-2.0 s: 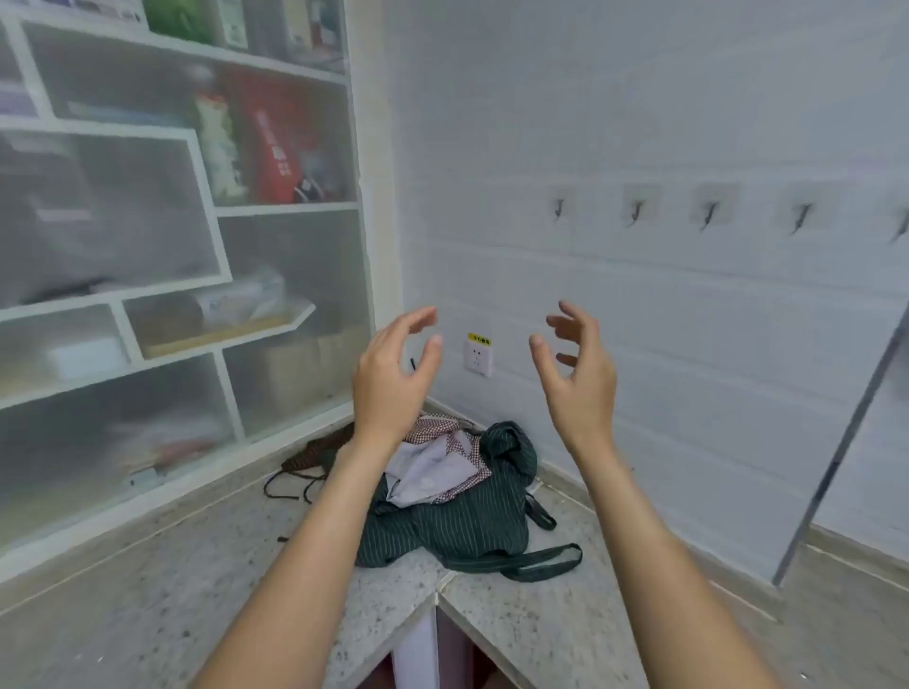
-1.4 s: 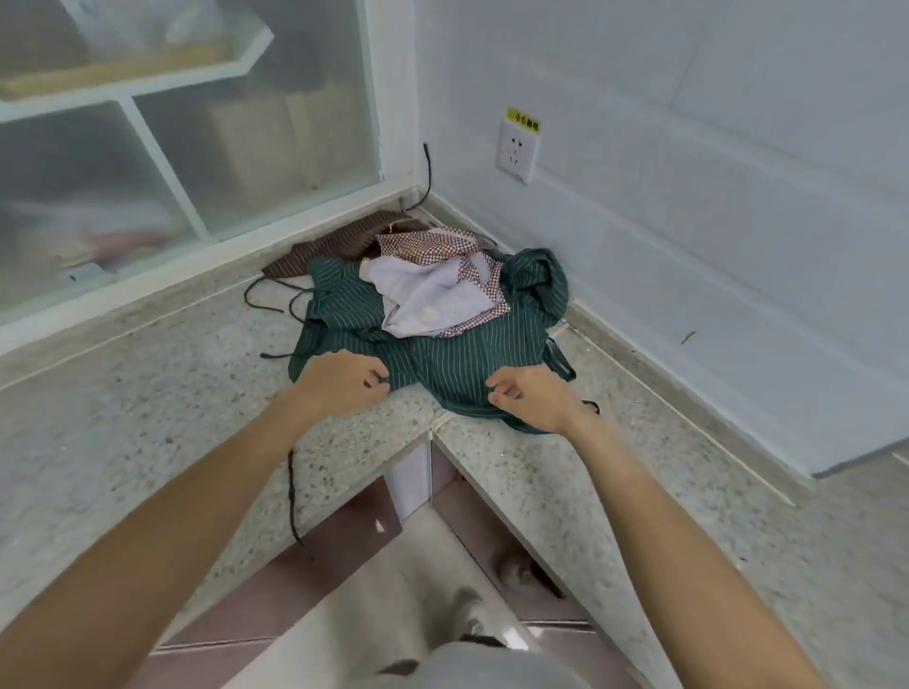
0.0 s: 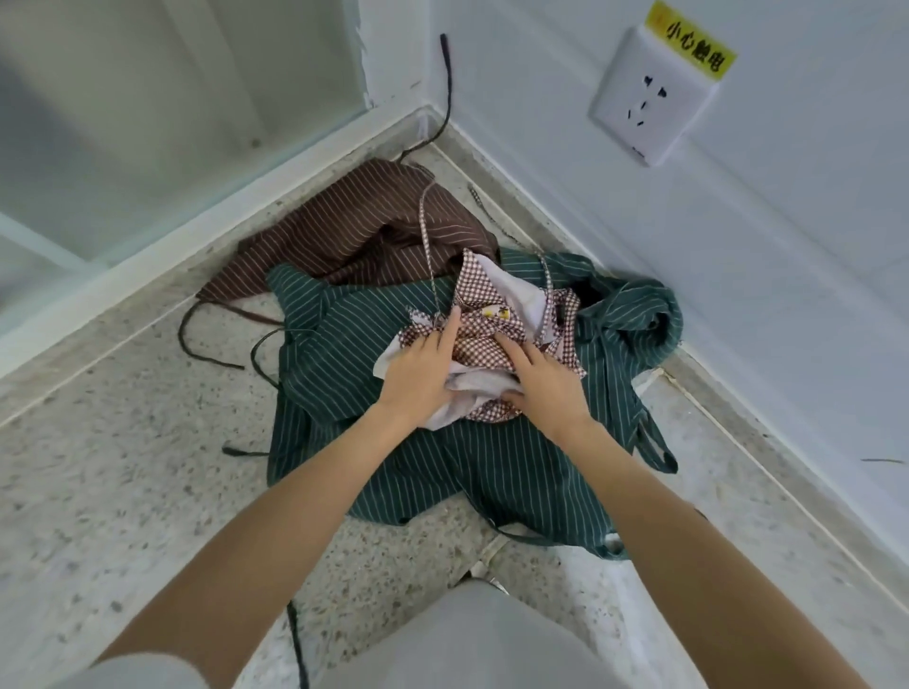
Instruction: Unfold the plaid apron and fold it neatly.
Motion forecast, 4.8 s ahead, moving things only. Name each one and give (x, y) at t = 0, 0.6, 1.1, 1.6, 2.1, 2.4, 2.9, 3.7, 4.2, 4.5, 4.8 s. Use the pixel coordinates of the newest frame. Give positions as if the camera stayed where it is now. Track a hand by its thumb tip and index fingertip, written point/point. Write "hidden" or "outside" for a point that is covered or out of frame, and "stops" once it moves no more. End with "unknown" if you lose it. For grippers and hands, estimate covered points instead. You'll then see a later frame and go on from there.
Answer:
brown plaid apron with white lining: (480, 344) (482, 675) outside outside outside outside outside outside outside outside outside
left hand: (465, 385)/(454, 308) (421, 568)/(416, 539) outside outside outside outside outside outside outside outside outside
right hand: (505, 397)/(501, 336) (495, 575)/(492, 544) outside outside outside outside outside outside (40, 688)/outside outside outside

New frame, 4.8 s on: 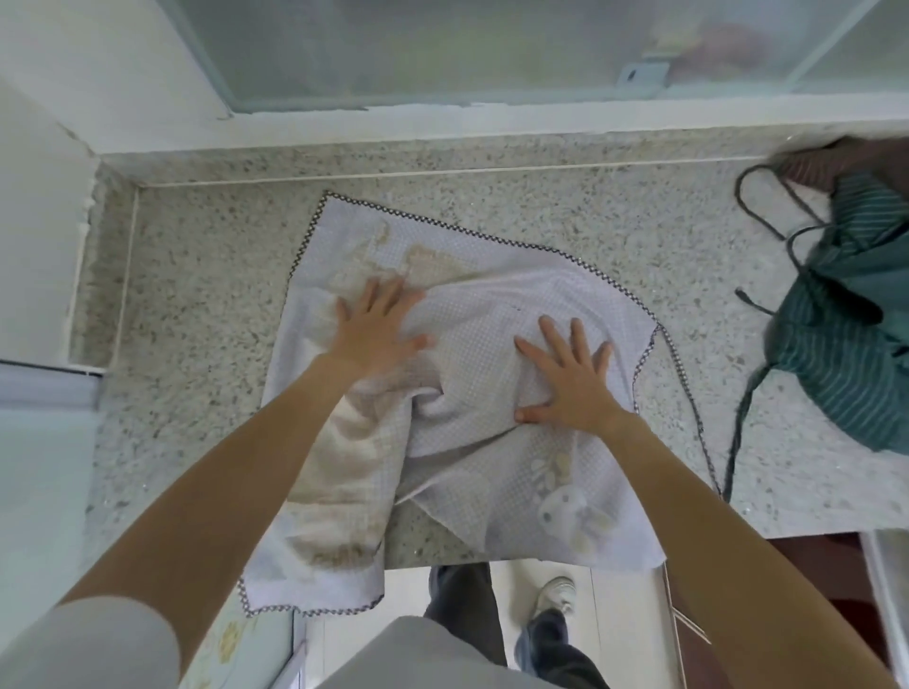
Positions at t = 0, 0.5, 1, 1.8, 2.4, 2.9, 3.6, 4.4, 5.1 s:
brown plaid apron with white lining: (454, 398) (452, 382) (449, 333) (448, 327) (430, 332) (427, 317) (425, 370) (457, 484) (438, 430)
left hand: (433, 336)/(421, 288) (395, 265)/(388, 235) (401, 242)/(373, 199) (460, 449)/(433, 397) (344, 384)/(345, 358) (405, 406)/(402, 398) (397, 444)/(385, 412) (357, 636)/(365, 605) (369, 570)/(362, 547)
right hand: (513, 412)/(520, 334) (596, 266)/(617, 249) (586, 167)/(583, 156) (498, 452)/(498, 416) (541, 309)/(537, 306) (473, 404)/(473, 374) (599, 404)/(587, 385) (614, 676)/(611, 614) (462, 571)/(449, 521)

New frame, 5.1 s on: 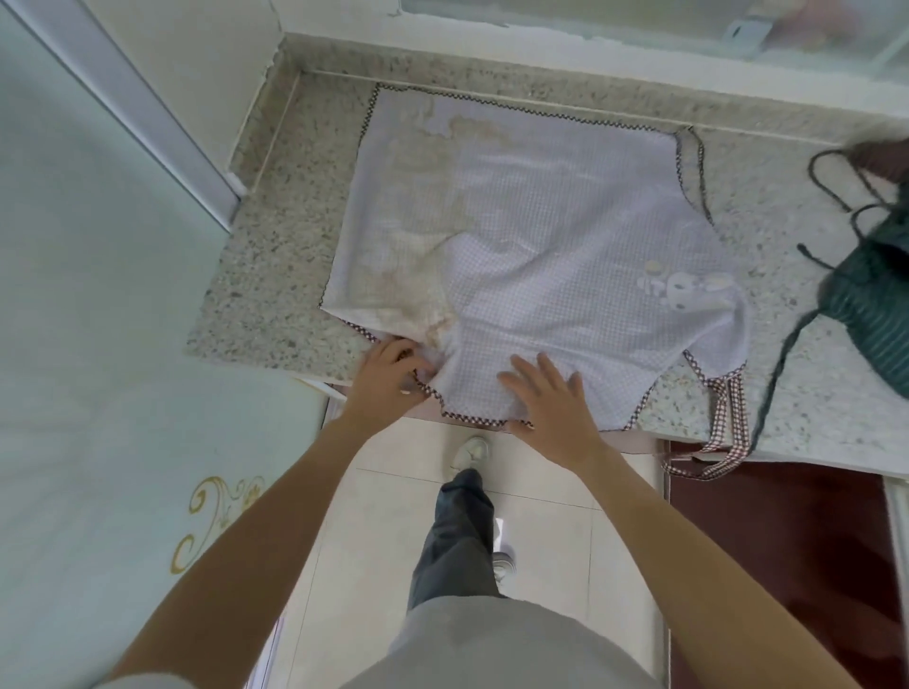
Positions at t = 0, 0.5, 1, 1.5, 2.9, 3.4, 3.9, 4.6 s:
brown plaid apron with white lining: (525, 256) (523, 262) (539, 292) (542, 267) (673, 201) (683, 219) (640, 213) (598, 269)
left hand: (428, 389)/(426, 370) (376, 382)/(384, 373) (426, 411)/(438, 389) (669, 282)/(681, 270) (823, 205)/(821, 203) (823, 215)/(841, 213) (745, 253)/(751, 243) (550, 349)/(536, 301)
right hand: (507, 418)/(503, 373) (523, 413)/(515, 365) (584, 443)/(571, 397) (771, 326)/(785, 322) (847, 323)/(848, 321) outside (836, 352)/(845, 330) (633, 391)/(633, 350)

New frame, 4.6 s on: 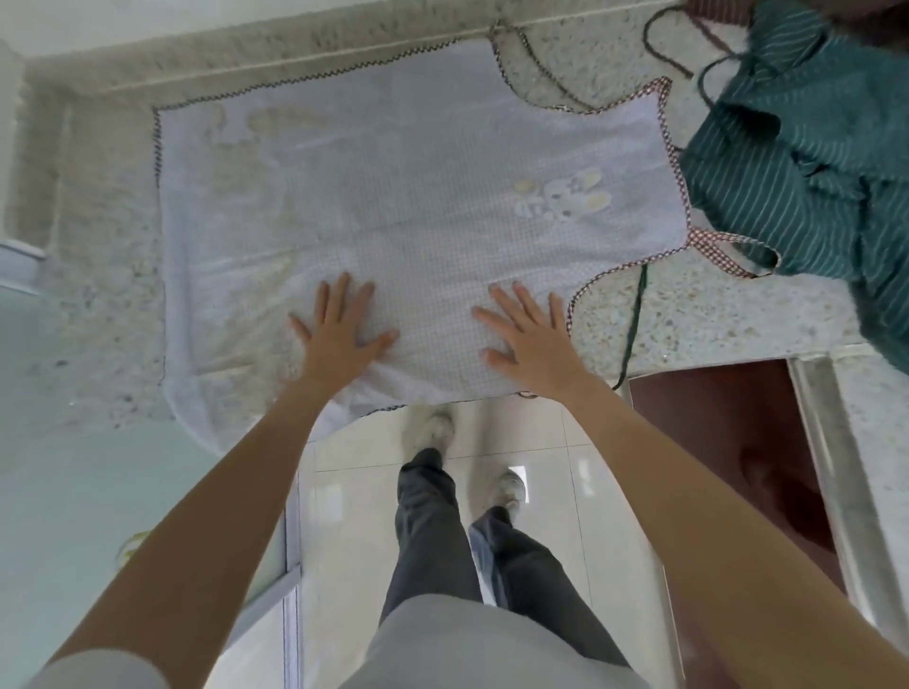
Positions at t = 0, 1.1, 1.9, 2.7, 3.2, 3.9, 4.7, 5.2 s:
brown plaid apron with white lining: (398, 234) (374, 251) (365, 255) (372, 256) (361, 175) (374, 190) (347, 168) (328, 166)
left hand: (392, 330)/(368, 282) (395, 395)/(395, 389) (309, 445)/(316, 412) (153, 347)/(163, 335) (135, 144)/(136, 139) (205, 146)/(210, 150) (181, 304)/(168, 306) (149, 319)/(137, 271)
right hand: (484, 349)/(477, 306) (438, 404)/(432, 370) (520, 360)/(507, 351) (582, 235)/(572, 226) (500, 11)/(502, 16) (472, 55)/(481, 60) (261, 263)/(251, 218) (264, 264)/(250, 217)

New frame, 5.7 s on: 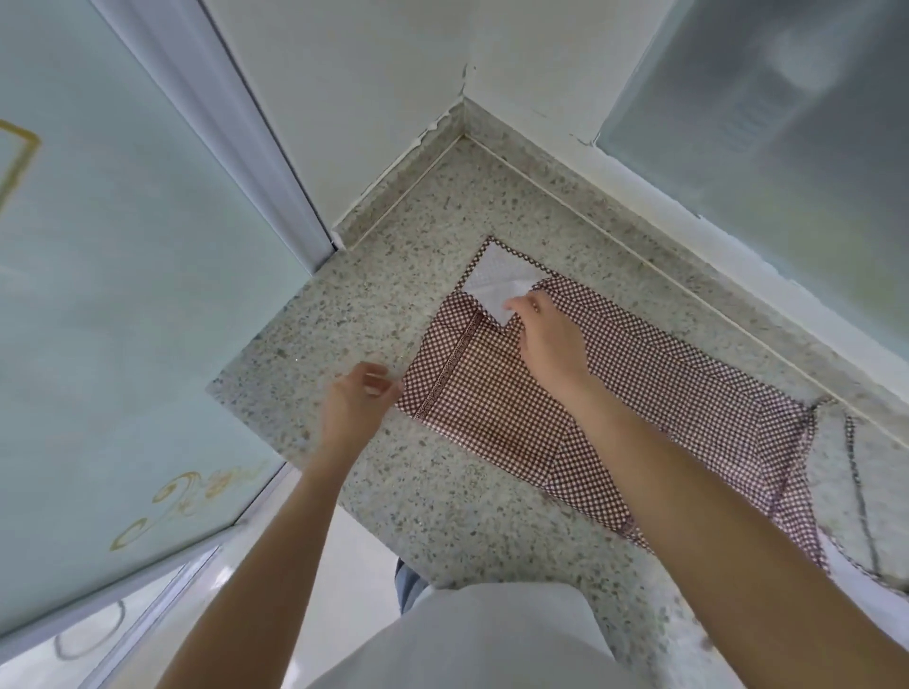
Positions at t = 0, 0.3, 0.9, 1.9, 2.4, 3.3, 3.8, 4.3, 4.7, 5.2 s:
brown plaid apron with white lining: (625, 405) (596, 406) (594, 397) (635, 448) (689, 476) (693, 471) (694, 481) (659, 448) (623, 458) (617, 433)
left hand: (399, 381)/(386, 371) (397, 387)/(388, 367) (406, 356)/(400, 335) (737, 581)/(707, 548) (890, 575)/(882, 558) (749, 597)/(780, 527) (630, 550)/(638, 491) (483, 467)/(498, 436) (448, 414)/(456, 406) (492, 309)/(494, 303)
right hand: (526, 330)/(511, 304) (521, 305)/(516, 296) (489, 281)/(484, 256) (803, 653)/(846, 657) (887, 662)/(886, 641) outside (690, 604)/(689, 580) (599, 519)/(603, 509) (557, 546)/(572, 512) (674, 424)/(672, 416)

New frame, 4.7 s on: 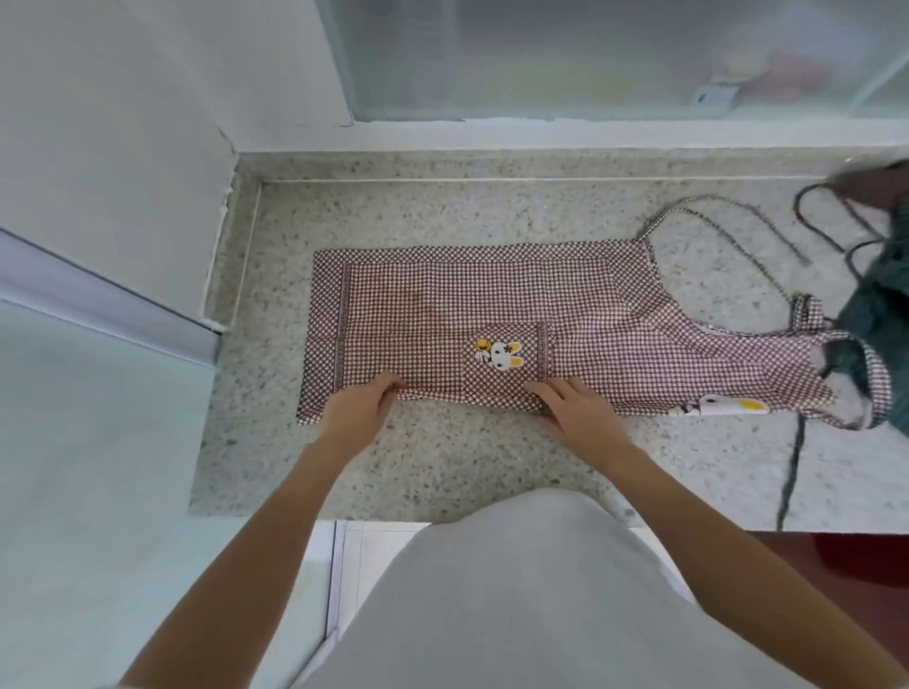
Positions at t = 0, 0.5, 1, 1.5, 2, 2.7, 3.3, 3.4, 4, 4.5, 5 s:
brown plaid apron with white lining: (540, 327) (519, 311) (513, 310) (509, 303) (504, 307) (516, 313) (532, 314) (536, 314) (536, 320) (517, 323) (509, 320)
left hand: (391, 390)/(396, 381) (366, 289)/(367, 285) (367, 294)/(356, 293) (387, 297)/(391, 281) (556, 344)/(544, 319) (579, 347)/(559, 331) (616, 357)/(587, 313) (608, 337)/(585, 312) (493, 349)/(487, 324) (302, 348)/(282, 327) (286, 328)/(268, 324)
right hand: (545, 427)/(537, 394) (551, 275)/(549, 271) (533, 269)/(545, 262) (545, 264)/(550, 254) (700, 339)/(711, 322) (727, 306)/(737, 302) (769, 303)/(775, 288) (750, 314)/(748, 299) (622, 365)/(621, 328) (486, 389)/(485, 373) (488, 394)/(490, 368)

